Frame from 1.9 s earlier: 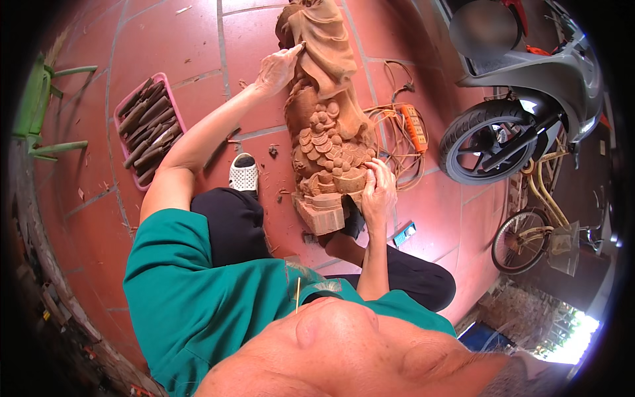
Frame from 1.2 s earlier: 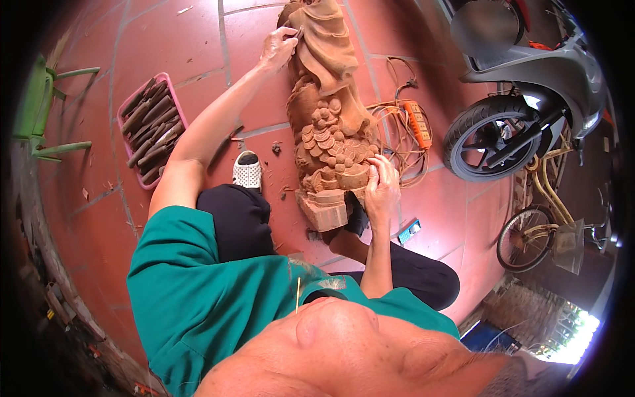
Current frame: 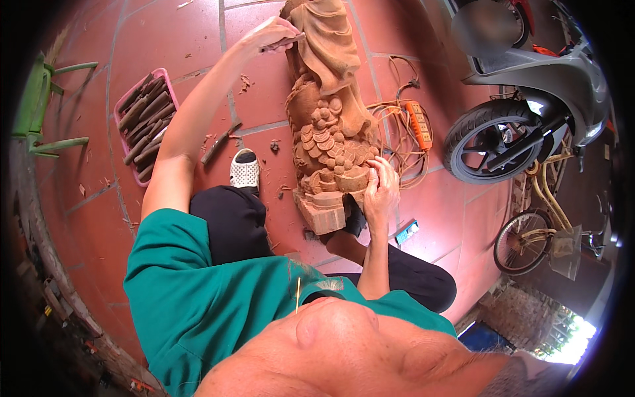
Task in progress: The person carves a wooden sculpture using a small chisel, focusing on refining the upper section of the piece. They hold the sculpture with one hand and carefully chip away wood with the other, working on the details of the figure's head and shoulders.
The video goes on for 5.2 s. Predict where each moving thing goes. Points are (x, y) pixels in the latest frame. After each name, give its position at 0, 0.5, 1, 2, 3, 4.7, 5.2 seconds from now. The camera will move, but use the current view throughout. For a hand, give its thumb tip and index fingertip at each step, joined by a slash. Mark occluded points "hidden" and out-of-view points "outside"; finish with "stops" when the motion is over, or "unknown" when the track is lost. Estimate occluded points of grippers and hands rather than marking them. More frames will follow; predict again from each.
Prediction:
small wooden-handled chisel: (281, 43) (275, 41) (284, 50) (276, 19) (280, 22) stops
left hand: (295, 36)/(300, 36) (292, 37)/(295, 36) (301, 40)/(304, 37) (292, 23)/(293, 26) stops

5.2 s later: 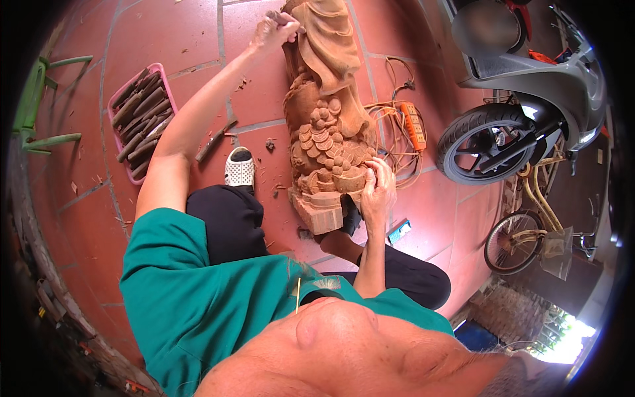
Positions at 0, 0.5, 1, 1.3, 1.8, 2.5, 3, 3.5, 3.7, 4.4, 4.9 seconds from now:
small wooden-handled chisel: (283, 21) (295, 29) (270, 22) (282, 31) (284, 37) (304, 52) (276, 17) (281, 26) (295, 29) (286, 12) (294, 2)
left hand: (297, 22)/(297, 28) (303, 30)/(302, 34) (284, 24)/(285, 27) (294, 32)/(296, 36) (292, 37)/(293, 43) (305, 40)/(307, 34) (287, 17)/(291, 12) (292, 30)/(293, 26) (299, 34)/(296, 24) (297, 8)/(297, 5) (304, 2)/(305, 4)

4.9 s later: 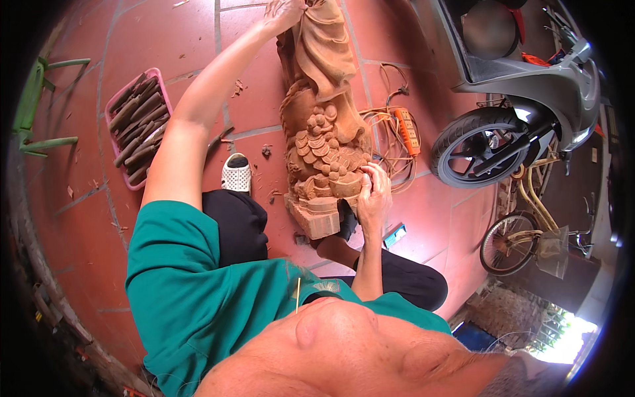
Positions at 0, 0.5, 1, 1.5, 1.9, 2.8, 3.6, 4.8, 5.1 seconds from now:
small wooden-handled chisel: (290, 9) (285, 15) (284, 23) (280, 31) (274, 34) (286, 29) (284, 28) (302, 45) (291, 24)
left hand: (299, 9)/(301, 11) (297, 14)/(301, 9) (298, 21)/(305, 17) (297, 23)/(304, 20) (294, 29)/(303, 26) (300, 38)/(312, 39) (301, 38)/(311, 40) (319, 52)/(324, 52) (306, 35)/(304, 37)

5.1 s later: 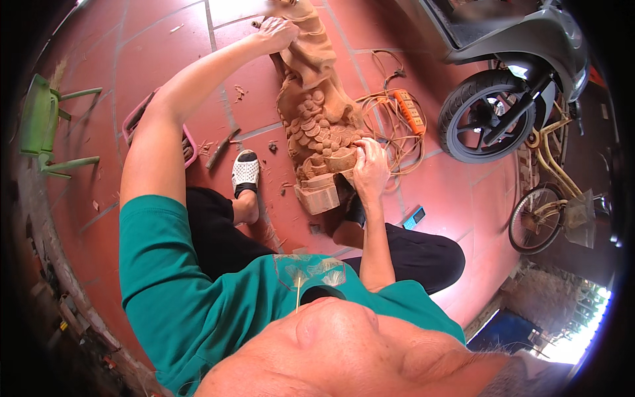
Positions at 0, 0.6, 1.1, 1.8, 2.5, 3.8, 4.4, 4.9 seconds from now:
small wooden-handled chisel: (273, 29) (275, 46) (287, 50) (251, 36) (255, 43) (259, 46) stops
left hand: (288, 35)/(287, 37) (298, 45)/(301, 44) (299, 49)/(301, 48) (278, 35)/(280, 34) (279, 35)/(280, 34) (276, 43)/(278, 44) stops

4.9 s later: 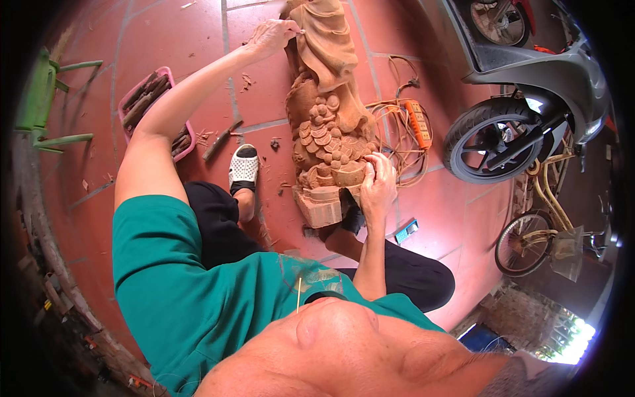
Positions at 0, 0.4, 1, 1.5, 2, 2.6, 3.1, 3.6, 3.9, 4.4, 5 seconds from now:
small wooden-handled chisel: (272, 39) (290, 65) (272, 50) (288, 59) (293, 63) (275, 50) (285, 41) (289, 49) (289, 33) (294, 35) (283, 39)
left hand: (294, 33)/(294, 32) (304, 62)/(306, 59) (299, 46)/(300, 44) (310, 56)/(313, 55) (314, 60)/(318, 58) (303, 50)/(306, 48) (300, 41)/(301, 39) (305, 49)/(306, 47) (298, 37)/(301, 35) (307, 36)/(311, 32) (308, 34)/(312, 33)
right hand: (370, 164)/(370, 158) (370, 164)/(370, 157) (370, 164)/(370, 158) (370, 164)/(370, 159) (370, 165)/(370, 158) (370, 164)/(370, 158) (370, 164)/(370, 158) (369, 163)/(370, 158) (375, 157)/(376, 148) (344, 72)/(352, 60) (341, 70)/(349, 57)

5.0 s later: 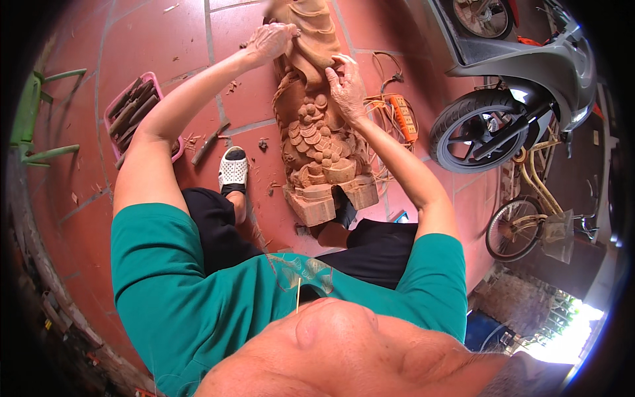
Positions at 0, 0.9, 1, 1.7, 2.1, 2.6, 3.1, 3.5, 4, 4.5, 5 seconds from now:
small wooden-handled chisel: (268, 40) (288, 45) (289, 44) (282, 46) (275, 41) (272, 11) (290, 4) (290, 10) (285, 14) (305, 12) (301, 7)
left hand: (292, 34)/(296, 33) (298, 45)/(301, 42) (300, 47)/(303, 44) (302, 42)/(306, 41) (295, 43)/(300, 42) (308, 13)/(303, 13) (308, 18)/(305, 19) (310, 21)/(307, 23) (314, 22)/(308, 21) (326, 19)/(323, 19) (319, 18)/(312, 18)
right hand: (327, 69)/(335, 56) (316, 67)/(330, 55) (315, 66)/(330, 54) (315, 65)/(332, 52) (314, 64)/(331, 52) (306, 62)/(322, 49) (312, 65)/(329, 53) stops

